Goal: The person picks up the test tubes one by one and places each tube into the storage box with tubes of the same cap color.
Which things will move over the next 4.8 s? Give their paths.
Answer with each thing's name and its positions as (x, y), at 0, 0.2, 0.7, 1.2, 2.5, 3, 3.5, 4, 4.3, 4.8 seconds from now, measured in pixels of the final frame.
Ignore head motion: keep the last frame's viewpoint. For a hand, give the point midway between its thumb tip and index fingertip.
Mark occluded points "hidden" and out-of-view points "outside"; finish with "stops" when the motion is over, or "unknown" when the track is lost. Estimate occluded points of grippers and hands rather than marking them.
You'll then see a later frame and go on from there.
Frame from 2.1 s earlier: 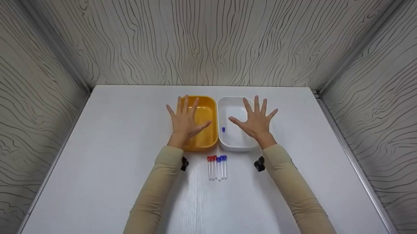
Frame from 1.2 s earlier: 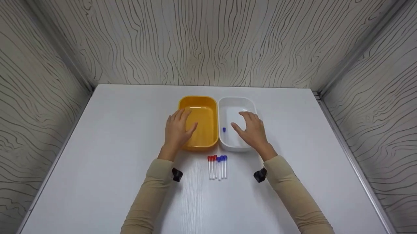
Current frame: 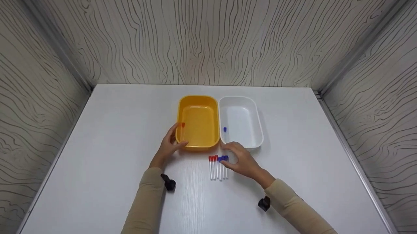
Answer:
red-capped test tube: (217, 167) (217, 167) (217, 167) (217, 167) (215, 159) (210, 144) (202, 134) (198, 131) (195, 132) (194, 135)
right hand: (226, 161) (223, 166) (223, 171) (220, 172) (219, 165) (213, 150) (206, 139) (201, 135) (198, 137) (196, 139)

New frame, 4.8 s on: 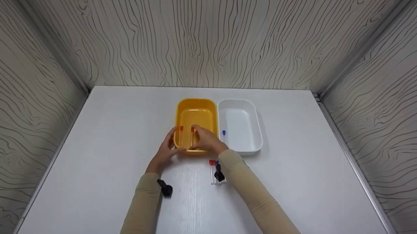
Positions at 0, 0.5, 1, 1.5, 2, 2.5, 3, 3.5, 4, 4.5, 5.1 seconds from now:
right hand: (195, 142) (195, 143) (193, 142) (198, 142) (208, 152) (215, 162) (221, 168) (221, 175) (220, 176) stops

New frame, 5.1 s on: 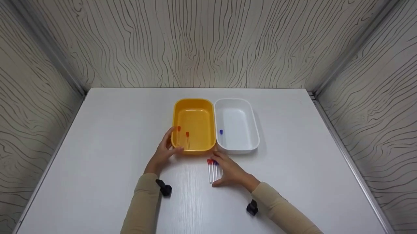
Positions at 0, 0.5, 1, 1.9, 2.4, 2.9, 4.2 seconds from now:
red-capped test tube: (212, 171) (212, 171) (212, 171) (210, 166) (208, 154) (202, 143) (194, 135)
right hand: (216, 176) (217, 176) (215, 177) (213, 170) (211, 159) (206, 148) (197, 140)

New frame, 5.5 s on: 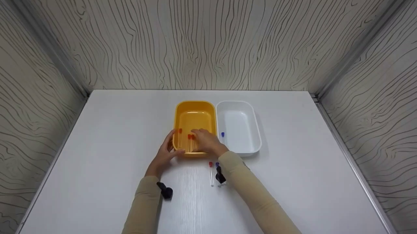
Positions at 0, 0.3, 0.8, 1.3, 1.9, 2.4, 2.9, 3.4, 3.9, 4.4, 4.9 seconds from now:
right hand: (196, 147) (196, 145) (197, 143) (200, 145) (208, 152) (213, 163) (217, 175) (216, 179) stops

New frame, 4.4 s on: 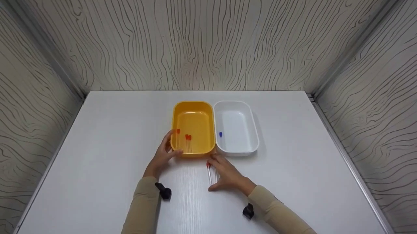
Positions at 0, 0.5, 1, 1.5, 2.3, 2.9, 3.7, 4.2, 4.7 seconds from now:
red-capped test tube: (209, 175) (208, 175) (207, 175) (206, 169) (203, 154) (200, 142) (197, 128) stops
right hand: (212, 180) (213, 181) (211, 181) (209, 173) (206, 159) (203, 147) (201, 133) (199, 128) (201, 127)

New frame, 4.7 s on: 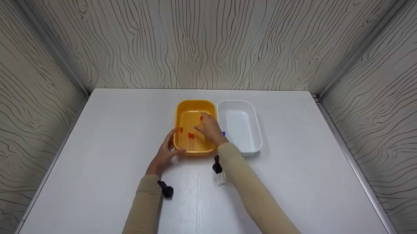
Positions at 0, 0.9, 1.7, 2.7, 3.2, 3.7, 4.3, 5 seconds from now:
left hand: (186, 143) (184, 142) (182, 141) (177, 147) (191, 167) (213, 177) (224, 179) (224, 180)
right hand: (203, 126) (237, 140) (267, 143) (261, 147) stops

